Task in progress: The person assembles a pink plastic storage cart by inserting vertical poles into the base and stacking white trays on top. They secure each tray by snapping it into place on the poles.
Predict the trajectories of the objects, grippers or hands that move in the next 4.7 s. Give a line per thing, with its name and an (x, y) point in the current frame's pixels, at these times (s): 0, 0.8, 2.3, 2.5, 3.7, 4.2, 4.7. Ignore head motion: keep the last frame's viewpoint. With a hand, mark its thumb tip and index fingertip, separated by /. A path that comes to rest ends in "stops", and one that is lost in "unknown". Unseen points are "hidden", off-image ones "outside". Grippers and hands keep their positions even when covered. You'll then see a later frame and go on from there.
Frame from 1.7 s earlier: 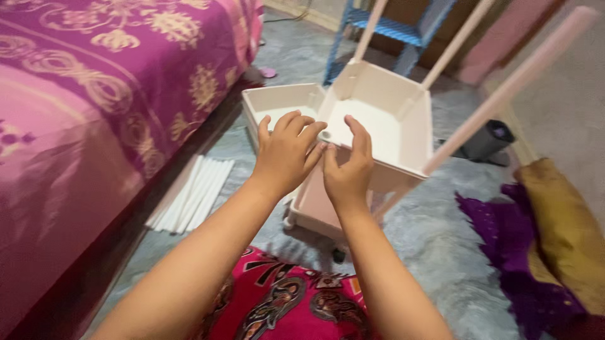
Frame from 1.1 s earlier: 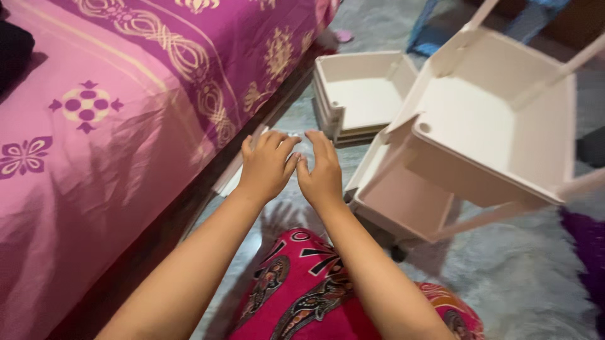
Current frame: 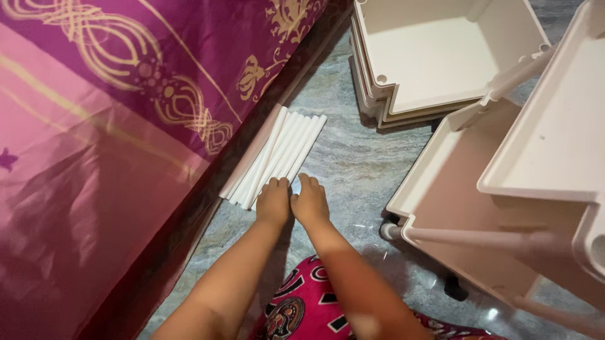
pink plastic storage cart: (520, 203) (520, 203) (518, 164) (516, 160) (496, 169) (489, 162) (485, 172)
left hand: (288, 196)/(285, 187) (355, 244)/(346, 214) outside outside outside outside outside
right hand: (296, 197)/(300, 176) (349, 172)/(343, 172) unknown

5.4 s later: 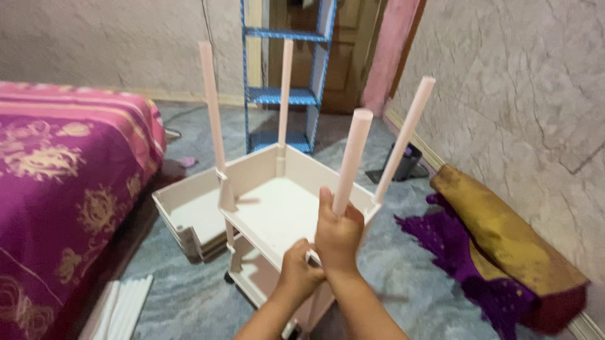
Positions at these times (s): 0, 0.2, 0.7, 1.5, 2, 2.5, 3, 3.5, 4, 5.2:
pink plastic storage cart: (284, 231) (286, 234) (287, 233) (285, 232) (287, 234) (287, 239) (287, 232) (278, 246) (276, 261) (305, 232)
pale pink plastic pole: (346, 179) (342, 181) (350, 182) (350, 175) (344, 177) (344, 180) (359, 169) (344, 174) (405, 157) (405, 157)
left hand: (335, 268)/(323, 256) (338, 272)/(326, 261) (338, 276)/(328, 261) (335, 273)/(329, 256) (338, 271)/(327, 258) (337, 273)/(328, 258) (341, 270)/(326, 261) (340, 266)/(321, 256) (309, 268)/(295, 249) (270, 248)/(281, 230)
right hand: (325, 191)/(321, 210) (312, 202)/(327, 226) (326, 199)/(324, 222) (323, 198)/(324, 224) (316, 214)/(336, 230) (333, 213)/(333, 233) (329, 198)/(339, 225) (318, 193)/(328, 213) (324, 247)/(342, 230) (355, 237)/(353, 231)

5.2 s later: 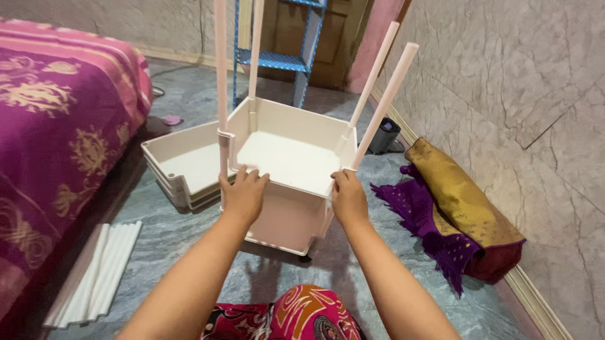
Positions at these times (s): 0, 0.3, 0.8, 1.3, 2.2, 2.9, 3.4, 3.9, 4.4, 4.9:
pink plastic storage cart: (288, 181) (292, 179) (313, 152) stops
white plastic tray: (187, 162) (187, 162) (187, 162) (187, 162) (198, 130) (201, 134) (195, 123) (166, 58) outside outside
left hand: (254, 192)/(266, 176) (269, 197)/(278, 173) (265, 206)/(270, 173) (197, 232)/(190, 196) (176, 165)/(167, 154) (185, 172)/(172, 170) (177, 161)/(169, 151) (143, 108)/(129, 96) outside outside
right hand: (335, 183)/(333, 177) (347, 177)/(344, 170) (319, 193)/(326, 175) (228, 207)/(231, 184) (191, 170)/(193, 160) (190, 179)/(189, 173) (178, 172)/(181, 163) (147, 111)/(151, 99) (94, 17)/outside outside

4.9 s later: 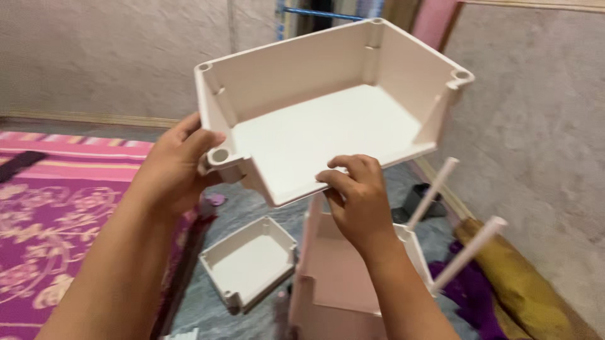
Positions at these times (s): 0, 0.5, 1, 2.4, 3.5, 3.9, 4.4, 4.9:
pink plastic storage cart: (345, 279) (345, 279) (345, 279) (345, 279) (378, 271) (376, 269) (374, 275) (376, 268)
white plastic tray: (326, 118) (418, 149) (405, 164) (420, 180) (438, 183) (436, 180) (432, 188) (435, 187)
left hand: (219, 136)/(224, 115) (327, 129)/(336, 120) (313, 131)/(324, 135) (356, 208)/(334, 186) (379, 230)/(369, 232) (381, 230)/(370, 233) (377, 232)/(366, 233) (373, 234)/(363, 236)
right hand: (331, 190)/(321, 179) (401, 206)/(392, 198) (389, 212)/(381, 205) (416, 230)/(408, 222) (370, 181)/(382, 196) (370, 183)/(381, 199) (366, 191)/(376, 204) (376, 134)/(373, 164)

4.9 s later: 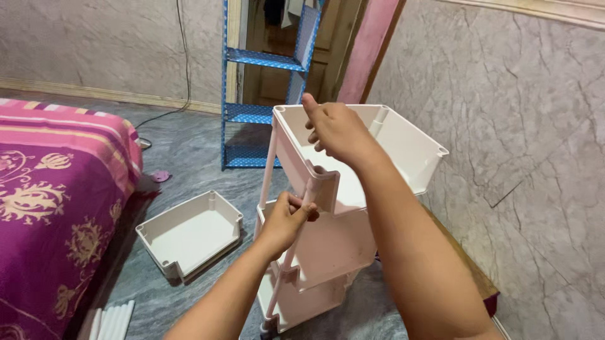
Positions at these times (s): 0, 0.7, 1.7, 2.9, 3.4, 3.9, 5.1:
pink plastic storage cart: (321, 244) (310, 230) (319, 231) (307, 234) (310, 235) (313, 234) (322, 191)
white plastic tray: (364, 156) (338, 143) (338, 140) (344, 145) (345, 145) (347, 146) (342, 140)
left hand: (311, 205)/(302, 208) (283, 198)/(275, 202) (300, 188)/(290, 181) (308, 196)/(302, 187) (309, 198)/(295, 193) (308, 200)/(296, 192) (311, 162)/(316, 170)
right hand: (308, 101)/(310, 134) (303, 171)/(311, 164) (380, 178)/(367, 164) (324, 175)/(312, 150) (323, 176)/(315, 151) (326, 175)/(315, 155) (333, 158)/(344, 182)

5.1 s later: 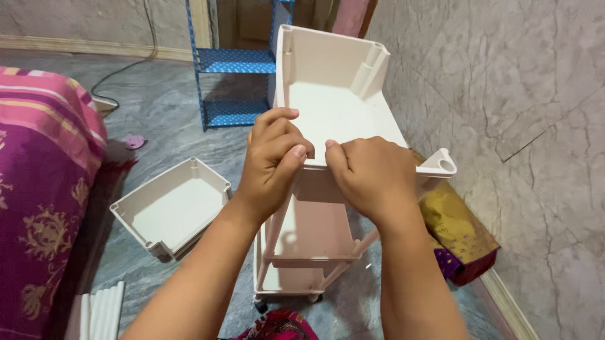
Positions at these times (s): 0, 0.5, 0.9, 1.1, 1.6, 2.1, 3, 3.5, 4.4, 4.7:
pink plastic storage cart: (317, 227) (321, 239) (323, 239) (323, 239) (321, 243) (310, 255) (316, 250) (314, 221) (305, 201) (305, 205)
white plastic tray: (338, 113) (344, 119) (350, 125) (348, 126) (345, 124) (354, 137) (346, 125) (342, 120) (355, 124) (351, 124)
left hand: (299, 150)/(306, 158) (301, 151)/(307, 156) (318, 152)/(314, 155) (318, 150)/(312, 157) (296, 141)/(316, 131) (245, 137)/(263, 86) (298, 168)/(303, 131) (276, 157)/(273, 129) (252, 111)/(249, 103) (260, 139)/(254, 128)
right hand: (329, 140)/(344, 169) (328, 140)/(333, 157) (531, 52)/(488, 113) outside (442, 58)/(445, 116) (297, 76)/(298, 122) (311, 164)/(318, 148) (388, 163)/(380, 148) (294, 124)/(307, 109) (325, 136)/(337, 130)

